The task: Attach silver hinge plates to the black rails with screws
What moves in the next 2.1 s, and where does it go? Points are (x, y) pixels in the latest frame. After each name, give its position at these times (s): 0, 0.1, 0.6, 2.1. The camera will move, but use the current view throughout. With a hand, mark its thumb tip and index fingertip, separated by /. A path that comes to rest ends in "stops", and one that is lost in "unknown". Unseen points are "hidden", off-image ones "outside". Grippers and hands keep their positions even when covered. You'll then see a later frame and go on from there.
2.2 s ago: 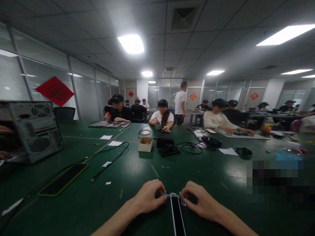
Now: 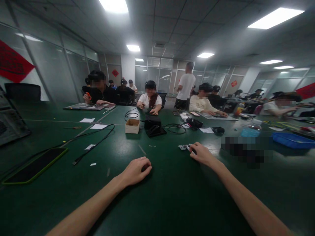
black rail with silver-white edges: (191, 149) (199, 149) hidden hidden
silver hinge plate: (182, 147) (189, 145) (191, 142) (195, 143)
right hand: (192, 154)/(191, 153) (197, 151)/(197, 150) (195, 143)/(193, 141) (199, 144)/(195, 143)

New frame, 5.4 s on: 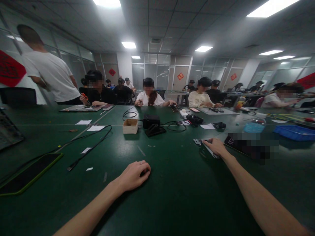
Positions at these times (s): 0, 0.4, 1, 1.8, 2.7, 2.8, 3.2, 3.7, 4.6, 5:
black rail with silver-white edges: hidden (209, 149) (206, 145) (206, 143) (204, 141) (205, 140) (204, 142) (203, 143) (209, 144) (211, 144)

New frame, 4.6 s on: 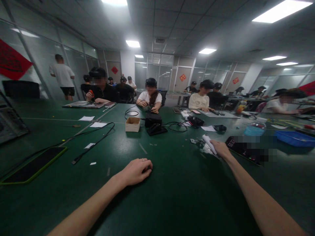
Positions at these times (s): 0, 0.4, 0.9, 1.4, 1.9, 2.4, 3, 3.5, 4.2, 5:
black rail with silver-white edges: (210, 145) (211, 145) (213, 146) (211, 146) (210, 146) (208, 146) (165, 162) (160, 182) (157, 186) (157, 185)
silver hinge plate: (206, 149) (206, 149) (206, 149) (206, 149) (206, 149) (206, 149) (206, 149) (198, 142) hidden hidden
left hand: (150, 171)/(151, 171) (149, 171)/(151, 170) (149, 171)/(151, 170) (149, 171)/(151, 170) (149, 171)/(151, 170) (149, 170)/(151, 170) (152, 166)/(152, 159) (149, 165)/(155, 164) stops

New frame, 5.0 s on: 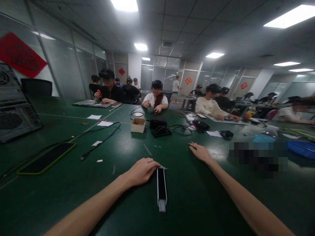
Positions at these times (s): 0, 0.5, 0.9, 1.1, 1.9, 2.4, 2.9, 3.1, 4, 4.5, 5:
right hand: (190, 147)/(189, 145) (183, 152)/(184, 148) (205, 152)/(204, 154) (201, 153)/(200, 155) (188, 152)/(189, 154) (171, 169)/(169, 170) (169, 169)/(167, 170) (170, 170)/(167, 170) (168, 171)/(166, 170) (167, 169)/(165, 169) (167, 167)/(165, 167)

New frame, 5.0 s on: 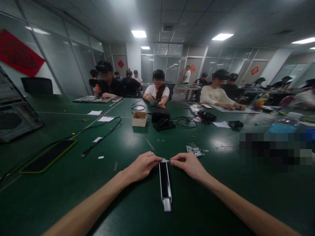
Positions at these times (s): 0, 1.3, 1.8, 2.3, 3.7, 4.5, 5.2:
black rail with silver-white edges: (165, 183) (165, 190) (167, 191) (159, 187) (156, 190) (153, 191) (168, 189)
left hand: (156, 163)/(163, 161) (159, 167)/(166, 163) (162, 168)/(167, 164) (162, 166)/(167, 163) (166, 170)/(166, 175) (165, 175)/(168, 176) (166, 165)/(165, 168)
right hand: (170, 162)/(169, 163) (174, 166)/(172, 164) (174, 166)/(173, 164) (174, 167)/(172, 164) (171, 174)/(169, 173) (173, 176)/(168, 183) (173, 165)/(170, 165)

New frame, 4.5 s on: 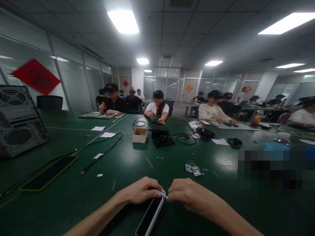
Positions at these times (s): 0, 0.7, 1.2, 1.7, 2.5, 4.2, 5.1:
black rail with silver-white edges: (151, 215) (167, 214) (165, 214) (165, 213) (164, 210) stops
left hand: (164, 196)/(167, 199) (165, 186)/(164, 189) (165, 185)/(166, 187) (164, 187)/(165, 187) (156, 187)/(156, 188) stops
right hand: (172, 198)/(167, 206) (172, 186)/(170, 186) (171, 186)/(168, 187) (169, 189)/(167, 188) (169, 189)/(168, 187) (207, 170)/(208, 171) (175, 182)/(174, 183)

